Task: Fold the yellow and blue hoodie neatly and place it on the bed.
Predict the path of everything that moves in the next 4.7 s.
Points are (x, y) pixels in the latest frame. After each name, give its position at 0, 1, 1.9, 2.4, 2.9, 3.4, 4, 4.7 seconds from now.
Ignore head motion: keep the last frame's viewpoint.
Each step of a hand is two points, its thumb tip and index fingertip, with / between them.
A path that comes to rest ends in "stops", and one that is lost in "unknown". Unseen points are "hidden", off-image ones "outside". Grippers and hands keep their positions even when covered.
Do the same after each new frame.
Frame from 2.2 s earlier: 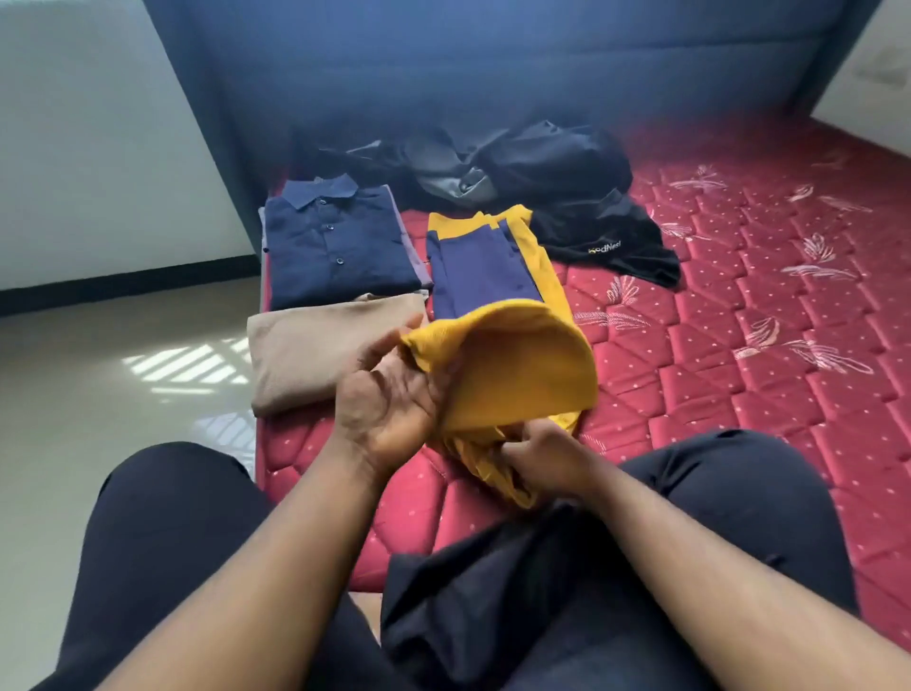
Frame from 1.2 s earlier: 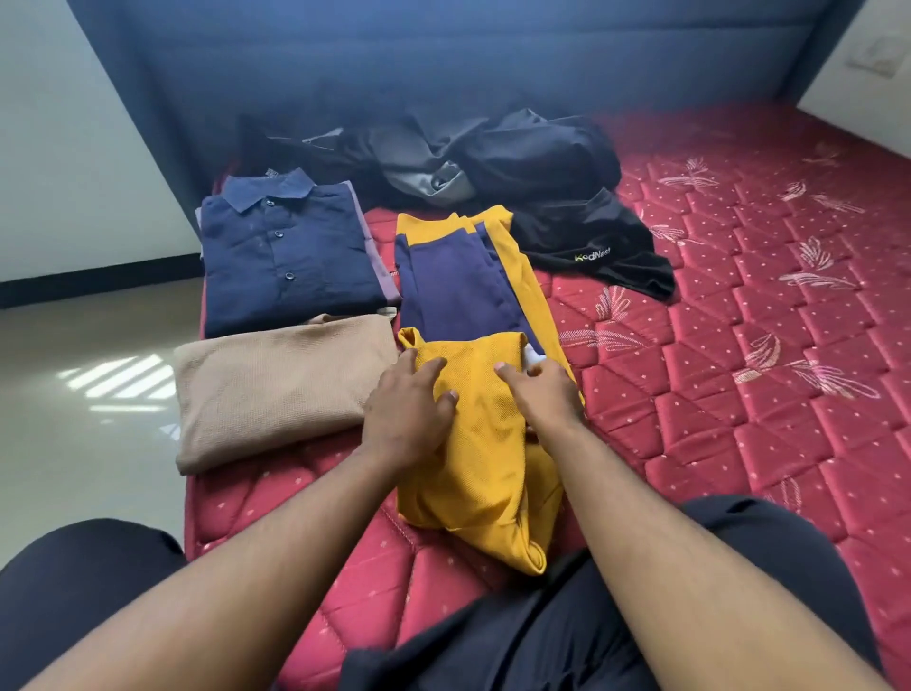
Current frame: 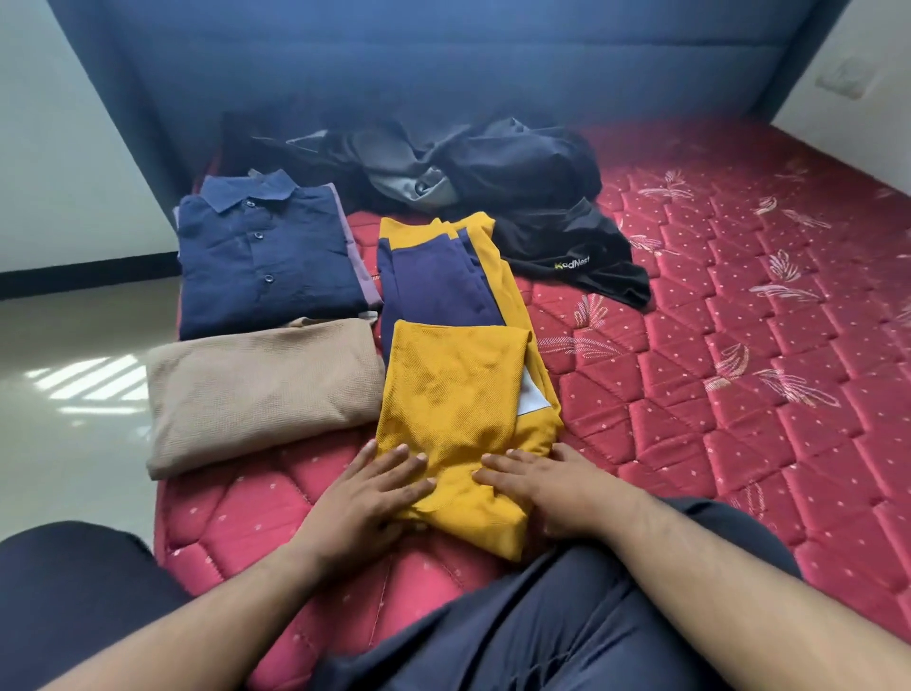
yellow and blue hoodie: (458, 382) (463, 365) (460, 354) (471, 380) (463, 376) (470, 401) (423, 394) (276, 364)
left hand: (426, 515)/(434, 481) (393, 275)/(379, 249) (422, 428)/(439, 399) (415, 332)/(402, 292) (419, 405)/(406, 420) (402, 412)/(402, 414) (359, 427)/(364, 391) (248, 347)/(236, 304)
right hand: (543, 513)/(476, 467) (502, 268)/(515, 250) (539, 408)/(497, 388) (570, 329)/(574, 302) (531, 353)/(558, 364) (590, 328)/(573, 367) (493, 372)/(471, 380) (263, 343)/(265, 308)

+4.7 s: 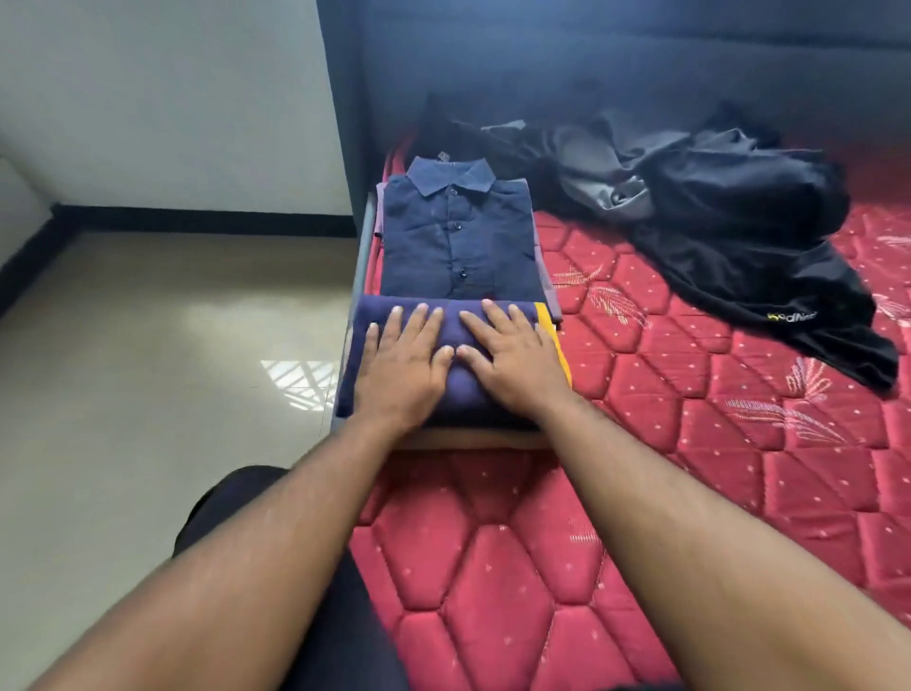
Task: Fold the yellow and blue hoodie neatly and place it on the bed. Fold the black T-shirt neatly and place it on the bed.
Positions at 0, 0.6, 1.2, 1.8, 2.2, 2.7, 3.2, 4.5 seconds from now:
black T-shirt with logo: (769, 292) (769, 292) (777, 296) (699, 438) (745, 496) (680, 514) (659, 511) (680, 502)
left hand: (444, 346)/(439, 300) (645, 351)/(644, 306) (672, 356)/(660, 307) (602, 520)/(609, 513) (560, 517)/(606, 478) (529, 586)/(479, 575) (534, 481)/(526, 480) (568, 478)/(563, 459)
right hand: (459, 345)/(462, 308) (664, 365)/(674, 335) (743, 343)/(732, 340) (725, 486)/(732, 422) (684, 652)/(690, 664) (734, 616)/(726, 607) (754, 590)/(751, 588) (815, 588)/(803, 570)

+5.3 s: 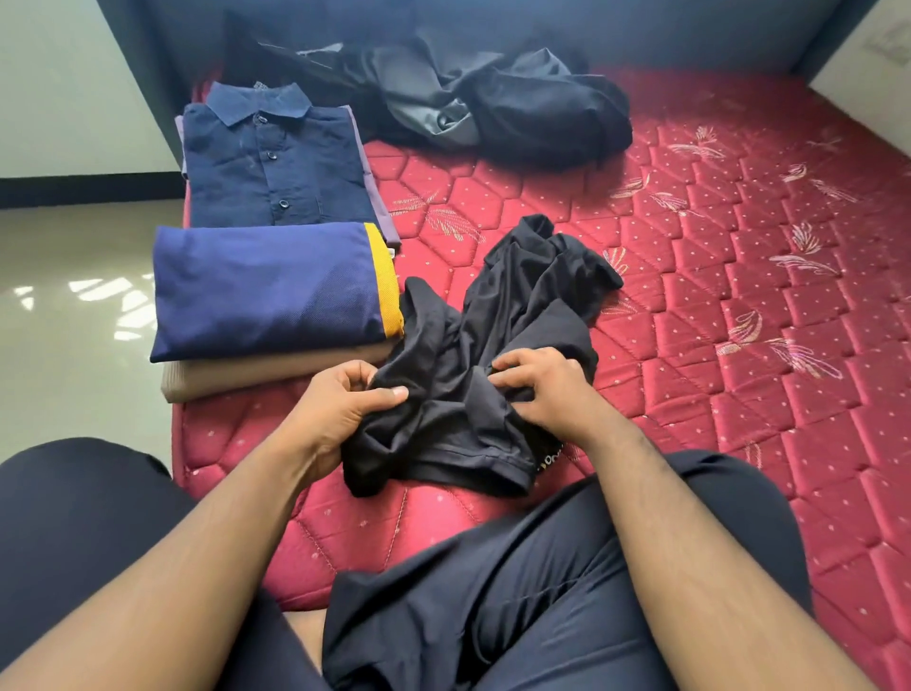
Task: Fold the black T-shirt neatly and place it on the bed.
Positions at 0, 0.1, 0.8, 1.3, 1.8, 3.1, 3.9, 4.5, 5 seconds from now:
black T-shirt with logo: (477, 363) (475, 364) (474, 355) (498, 260) outside (518, 259) (536, 251) (526, 241) (511, 108)
left hand: (405, 399)/(383, 390) (411, 386)/(396, 390) (266, 296)/(289, 298) (206, 6)/(223, 16) outside (497, 274)/(494, 261) (563, 317)/(555, 299) (530, 302)/(552, 286) (487, 56)/outside
right hand: (499, 403)/(480, 384) (492, 405)/(477, 393) (613, 369)/(595, 336) (658, 203)/(670, 190) outside (603, 319)/(632, 314) (569, 307)/(587, 294) (555, 307)/(533, 269) outside

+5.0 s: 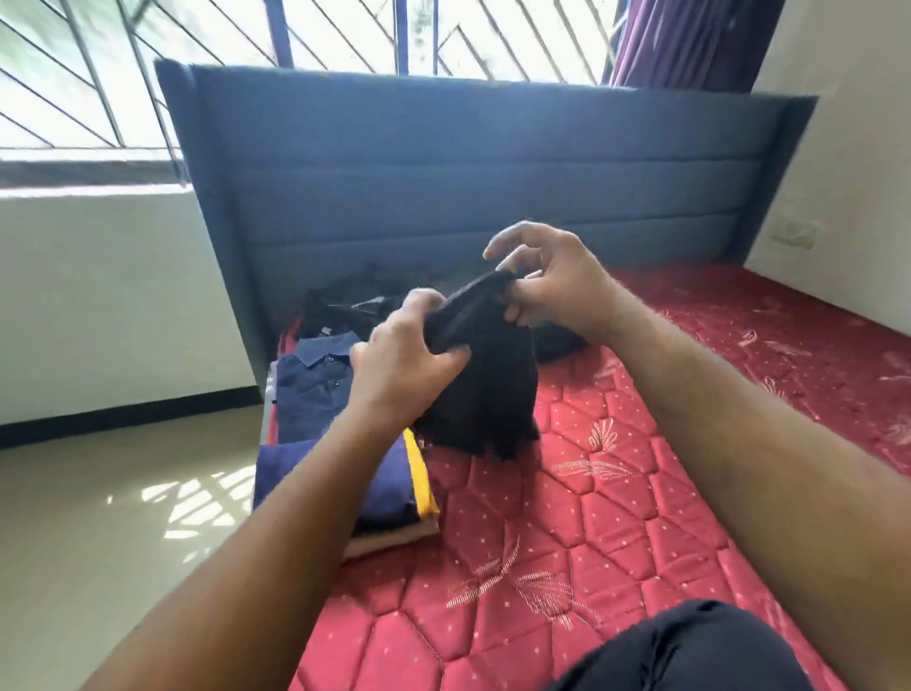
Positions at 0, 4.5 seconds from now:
black T-shirt with logo: (481, 368) (464, 81)
right hand: (498, 292)/(495, 274) (539, 18)/outside

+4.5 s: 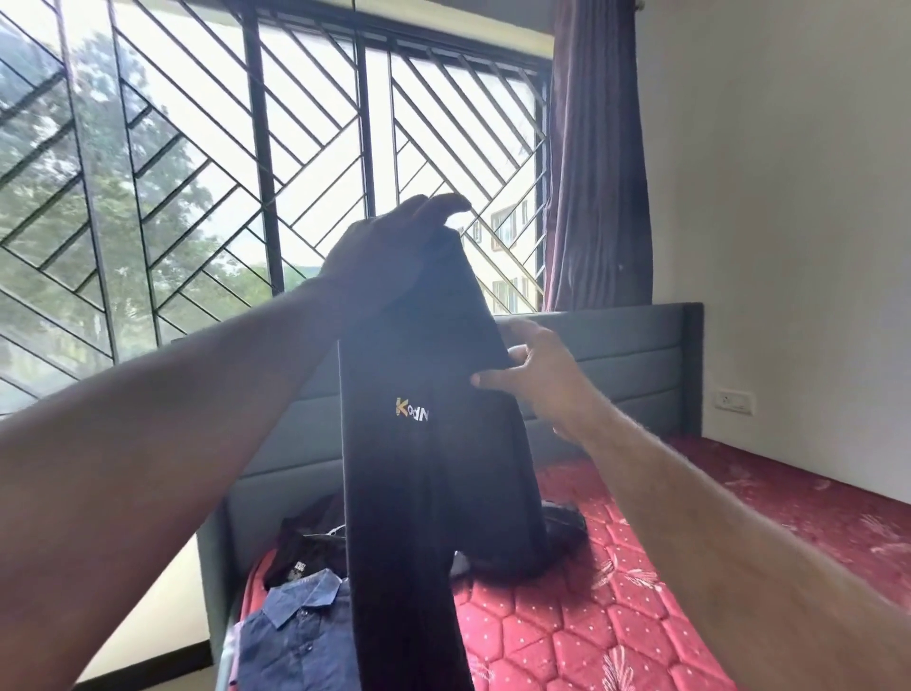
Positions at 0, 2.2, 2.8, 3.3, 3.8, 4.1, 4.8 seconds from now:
black T-shirt with logo: (427, 420) (586, 666) outside outside outside outside outside
right hand: (475, 380)/(477, 338) (738, 670)/(703, 654) outside outside outside outside outside

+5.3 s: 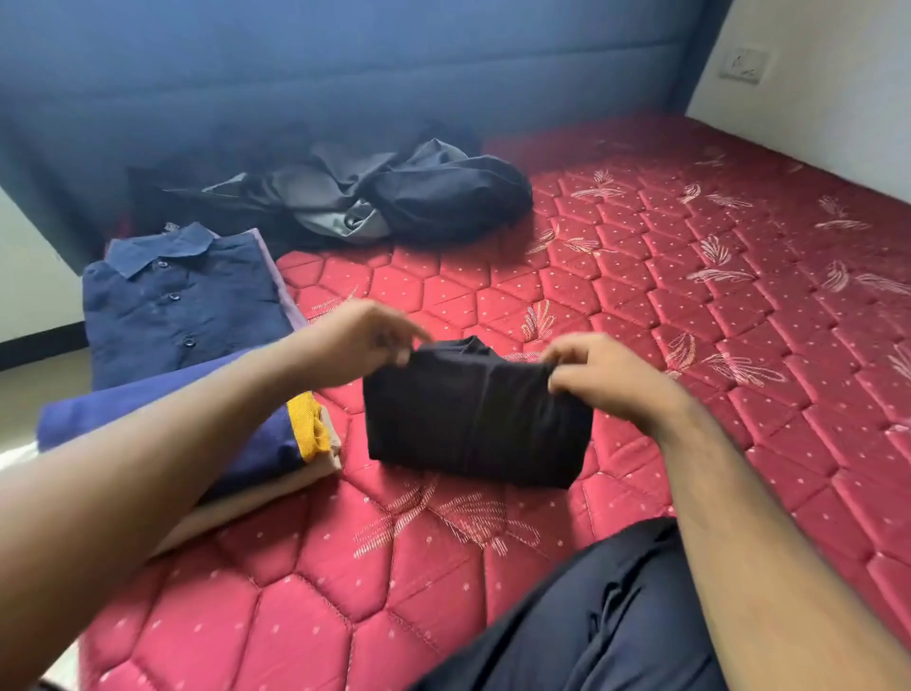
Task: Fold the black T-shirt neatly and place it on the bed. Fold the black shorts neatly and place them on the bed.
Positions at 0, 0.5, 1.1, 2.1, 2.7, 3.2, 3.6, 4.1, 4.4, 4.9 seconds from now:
black T-shirt with logo: (477, 416) (479, 417) (231, 403) (258, 432) (258, 432) (258, 432) (258, 432) (258, 432) (258, 432) hidden
bunch of black and grey clothes: (356, 197) (356, 197) (356, 197) (356, 197) (356, 197) (349, 167) (536, 198) (689, 306) (703, 300) (636, 267)
left hand: (395, 355)/(429, 336) (436, 383)/(401, 398) (73, 408)/(1, 394) (141, 428)/(149, 387) (246, 260)/(235, 253) (242, 268)/(228, 264) (398, 266)/(397, 234) (564, 398)/(600, 366) (512, 372)/(538, 318) (480, 316)/(462, 295)
right hand: (548, 382)/(535, 378) (511, 394)/(541, 406) (255, 369)/(271, 327) (229, 415)/(240, 372) (275, 239)/(245, 204) (301, 192)/(290, 192) (527, 223)/(523, 227) (680, 403)/(665, 398) (582, 322)/(588, 305) (499, 253)/(507, 225)

